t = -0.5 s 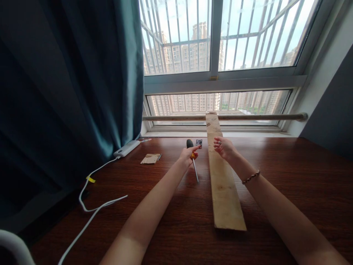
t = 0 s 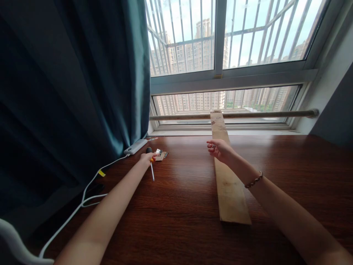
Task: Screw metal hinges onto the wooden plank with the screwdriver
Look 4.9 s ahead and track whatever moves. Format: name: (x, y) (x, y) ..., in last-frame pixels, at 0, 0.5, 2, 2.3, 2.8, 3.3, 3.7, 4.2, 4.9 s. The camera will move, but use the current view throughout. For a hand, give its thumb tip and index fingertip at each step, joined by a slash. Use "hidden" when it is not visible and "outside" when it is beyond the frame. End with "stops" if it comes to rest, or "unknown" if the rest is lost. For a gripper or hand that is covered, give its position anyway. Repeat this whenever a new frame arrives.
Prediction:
yellow and black screwdriver: (151, 160) hidden (177, 164) stops
handful of dark screws: (213, 148) (212, 149) (212, 150) (212, 150) (212, 151) (212, 151) (212, 152) (208, 154) (203, 157)
right hand: (207, 143)/(210, 142) (208, 143)/(210, 143) (207, 145)/(209, 144) (207, 145)/(210, 144) (208, 146)/(210, 144) (208, 146)/(210, 145) (207, 147)/(209, 145) (210, 143)/(206, 146) (204, 146)/(200, 152)

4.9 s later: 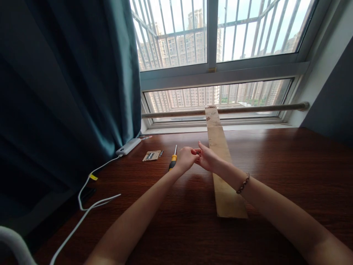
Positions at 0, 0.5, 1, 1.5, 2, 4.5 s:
long wooden plank: (221, 159) (221, 159) (221, 159) (221, 159) (224, 162) (139, 147)
handful of dark screws: (198, 155) hidden hidden hidden (167, 153) (167, 153)
left hand: (198, 157)/(198, 158) (168, 152)/(166, 150) (166, 150)/(165, 149) (168, 151)/(165, 150) (207, 159)/(206, 161) (175, 149)/(169, 138)
right hand: (199, 143)/(195, 149) (199, 139)/(193, 146) (201, 138)/(194, 145) (218, 139)/(212, 146) (231, 166)/(229, 172) (225, 174)/(223, 184)

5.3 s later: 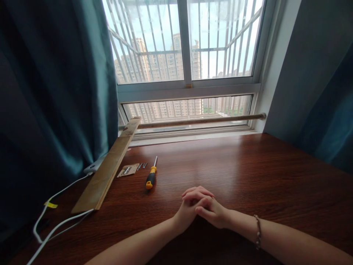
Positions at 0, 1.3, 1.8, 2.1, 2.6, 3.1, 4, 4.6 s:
right hand: (196, 210)/(184, 200) (193, 230)/(182, 209) (193, 229)/(183, 207) stops

